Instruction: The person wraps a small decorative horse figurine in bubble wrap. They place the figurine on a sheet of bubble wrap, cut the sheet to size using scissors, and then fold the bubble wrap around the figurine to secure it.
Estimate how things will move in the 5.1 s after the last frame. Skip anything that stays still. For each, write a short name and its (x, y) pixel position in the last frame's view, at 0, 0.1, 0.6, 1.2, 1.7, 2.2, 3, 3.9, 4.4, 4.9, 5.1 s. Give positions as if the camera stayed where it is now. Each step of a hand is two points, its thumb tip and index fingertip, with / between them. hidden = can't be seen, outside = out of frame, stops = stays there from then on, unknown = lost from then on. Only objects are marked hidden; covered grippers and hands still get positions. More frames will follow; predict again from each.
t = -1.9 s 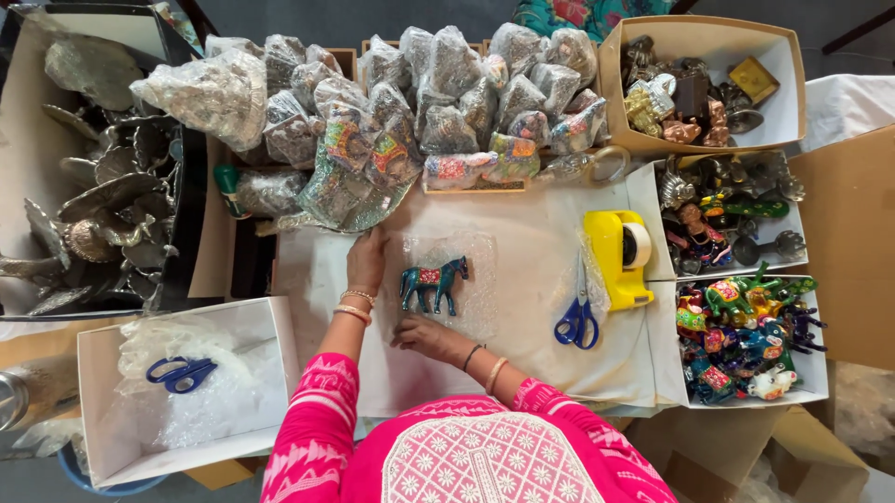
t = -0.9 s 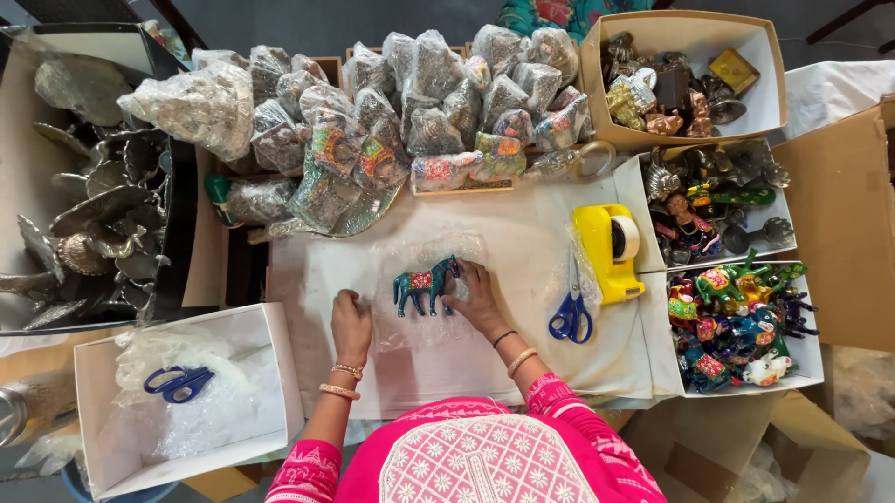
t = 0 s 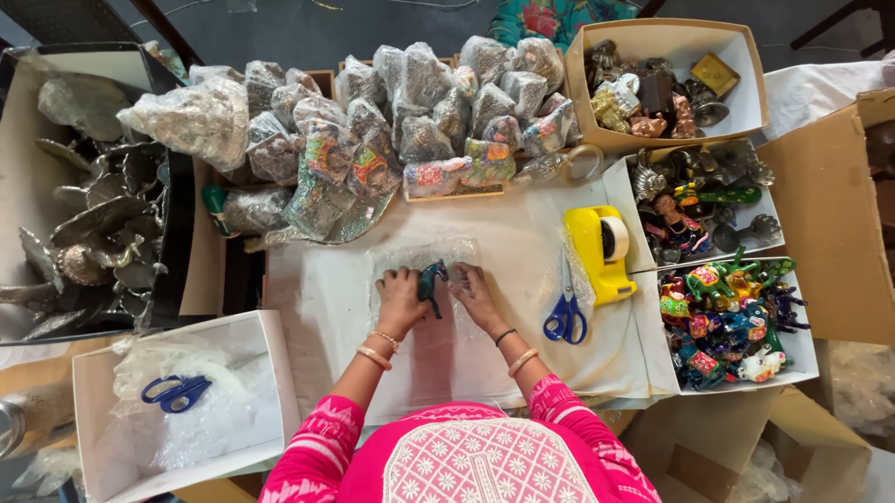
teal horse figurine: (424, 282) (421, 276) (450, 283) (439, 284) (442, 281) (451, 278) (445, 279) (451, 278) (455, 281) stops
clear bubble wrap sheet: (427, 291) (427, 291) (427, 291) (434, 283) (445, 270) (453, 258) (433, 271) (451, 277) (458, 282) stops
left hand: (426, 305)/(419, 275) (425, 296)/(415, 269) (404, 291)/(406, 265) (388, 256)/(380, 253) (400, 260)/(400, 255) (444, 294)/(443, 274) (435, 291)/(440, 272) (439, 301)/(440, 286) (440, 291)/(442, 274) stops
right hand: (449, 285)/(455, 263) (453, 283)/(455, 264) (451, 293)/(460, 266) (441, 294)/(455, 262) (446, 292)/(458, 261) (453, 286)/(461, 260) (440, 262)/(441, 259) (452, 307)/(448, 297) (462, 315)/(458, 307) (486, 282)/(489, 274) (490, 275)/(493, 263)

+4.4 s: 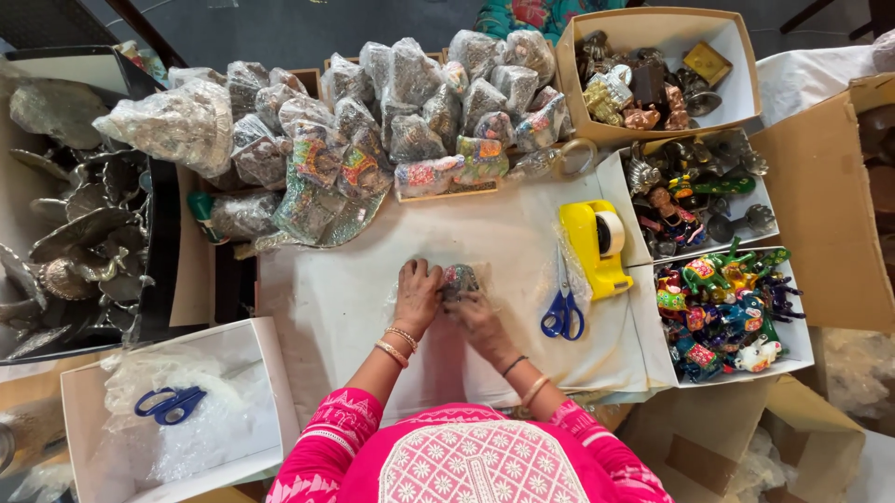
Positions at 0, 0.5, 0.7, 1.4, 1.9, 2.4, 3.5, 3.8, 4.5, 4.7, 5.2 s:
left hand: (437, 292)/(438, 275) (439, 289)/(439, 277) (439, 289)/(440, 276) (436, 291)/(441, 276) (433, 292)/(442, 272) (434, 290)/(441, 274) (437, 289)/(460, 274) (436, 289)/(459, 276) (438, 290)/(459, 278) (436, 291)/(457, 278) (437, 289)/(457, 270)
right hand: (459, 316)/(455, 307) (483, 281)/(486, 273) (486, 274)/(490, 262) (479, 266)/(477, 257) (470, 274)/(469, 266) (468, 274)/(471, 263) (466, 280)/(472, 265) (464, 277)/(469, 266) (469, 278)/(467, 269) (466, 276)/(467, 266) (480, 262)/(483, 256)

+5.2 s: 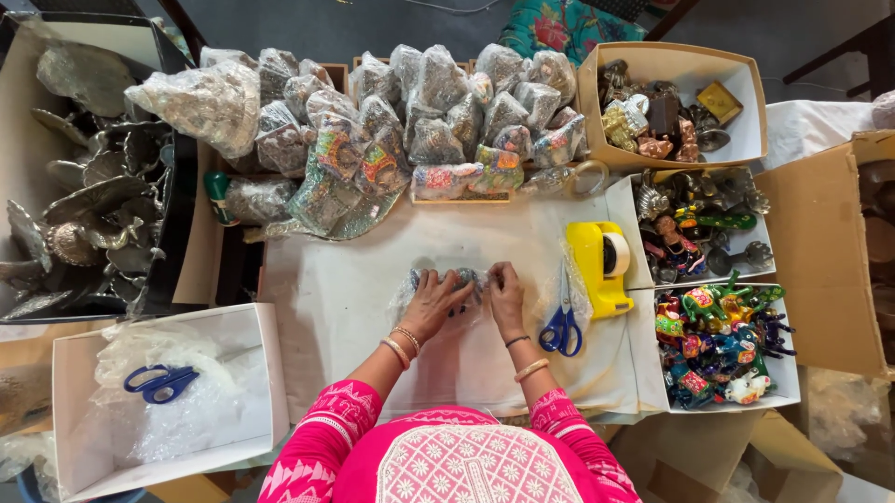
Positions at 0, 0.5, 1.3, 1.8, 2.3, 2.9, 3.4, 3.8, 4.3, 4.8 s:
right hand: (491, 275)/(494, 269) (476, 286)/(479, 283) (477, 283)/(480, 271) (480, 289)/(482, 283) (476, 284)/(481, 275) (485, 279)/(486, 265) (489, 278)/(489, 271) (489, 292)/(492, 288) (484, 277)/(490, 272) (483, 280)/(485, 274)

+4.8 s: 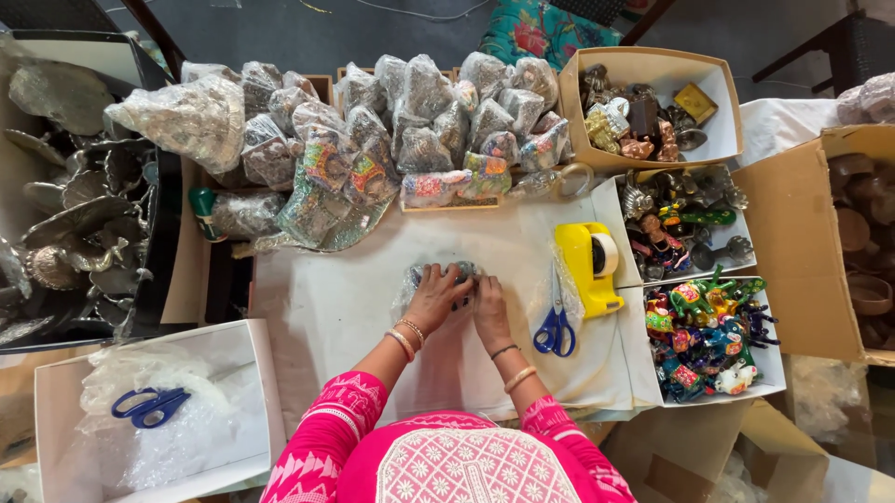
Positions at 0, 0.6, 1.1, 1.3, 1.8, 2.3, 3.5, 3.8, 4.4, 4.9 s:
teal horse figurine: (454, 275) (453, 276) (454, 277) (455, 276) (453, 286) (440, 287) (447, 291) (448, 287) (450, 281) (444, 289)
clear bubble wrap sheet: (450, 284) (450, 285) (450, 284) (451, 285) (449, 295) (431, 302) (444, 301) stops
left hand: (451, 292)/(469, 279) (450, 293)/(469, 279) (451, 293)/(468, 279) (448, 293)/(468, 277) (445, 296)/(457, 273) (412, 310)/(393, 281) (440, 289)/(446, 286) (446, 282)/(442, 275) (448, 266)/(443, 262) (426, 289)/(434, 278)
right hand: (474, 284)/(476, 277) (479, 281)/(484, 270) (474, 278)/(478, 268) (480, 280)/(483, 263) (459, 295)/(449, 263) (449, 291)/(440, 275) (451, 293)/(446, 276) (453, 294)/(447, 280) (433, 293)/(446, 274) (448, 287)/(441, 271)

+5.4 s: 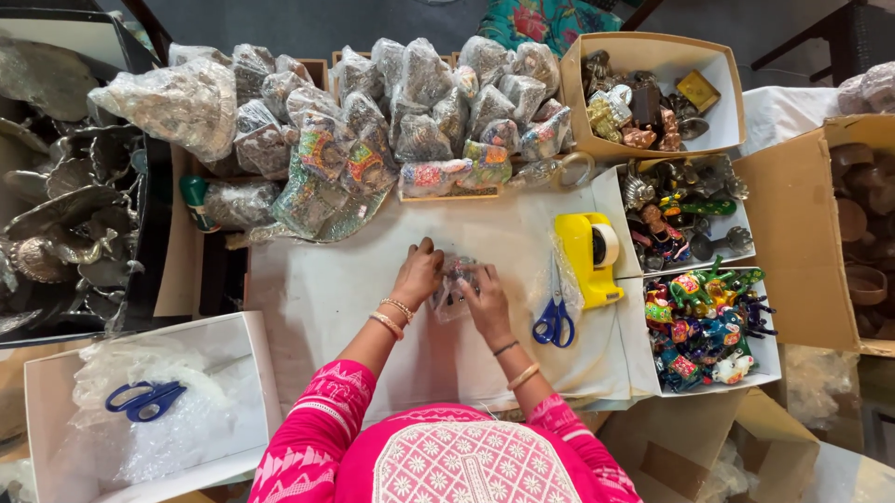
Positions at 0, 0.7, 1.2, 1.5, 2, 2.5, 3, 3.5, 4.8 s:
clear bubble wrap sheet: (453, 286) (461, 274) stops
left hand: (440, 273)/(439, 267) (448, 266)/(448, 261) (444, 271)/(449, 261) (452, 264)/(447, 263) (457, 271)/(457, 257) stops
right hand: (460, 285)/(460, 269) (465, 292)/(470, 292) (445, 296)/(450, 273) (447, 294)/(456, 270) (491, 285)/(504, 271) (482, 275)/(485, 272) (478, 277)/(485, 262) (474, 271)/(483, 260) (479, 296)/(484, 279)

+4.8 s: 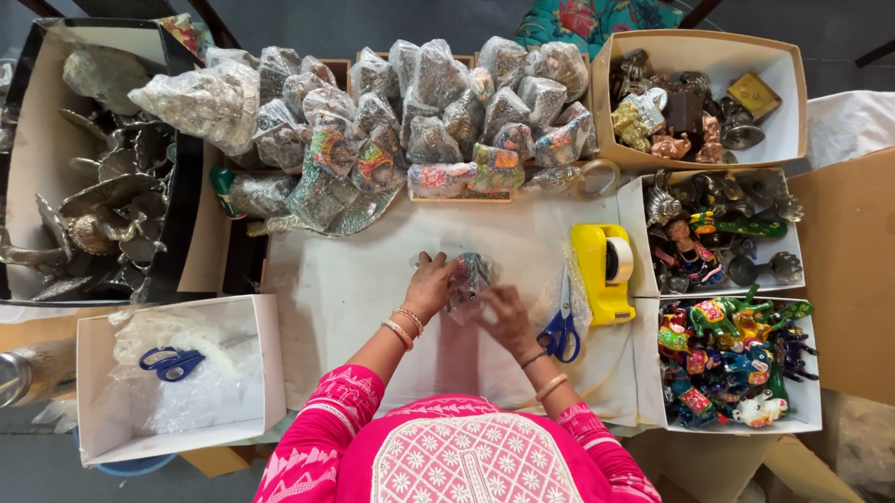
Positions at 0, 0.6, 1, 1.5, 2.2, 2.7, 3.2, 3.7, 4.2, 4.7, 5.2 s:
right hand: (476, 305)/(483, 288) (460, 290)/(459, 282) (478, 287)/(475, 278) (454, 331)/(458, 317) (466, 309)/(475, 301) (471, 313)/(467, 307) (493, 302)/(497, 293) (483, 296)/(485, 290) (478, 293)/(486, 278) (479, 290)/(489, 282) (479, 289)/(481, 284)

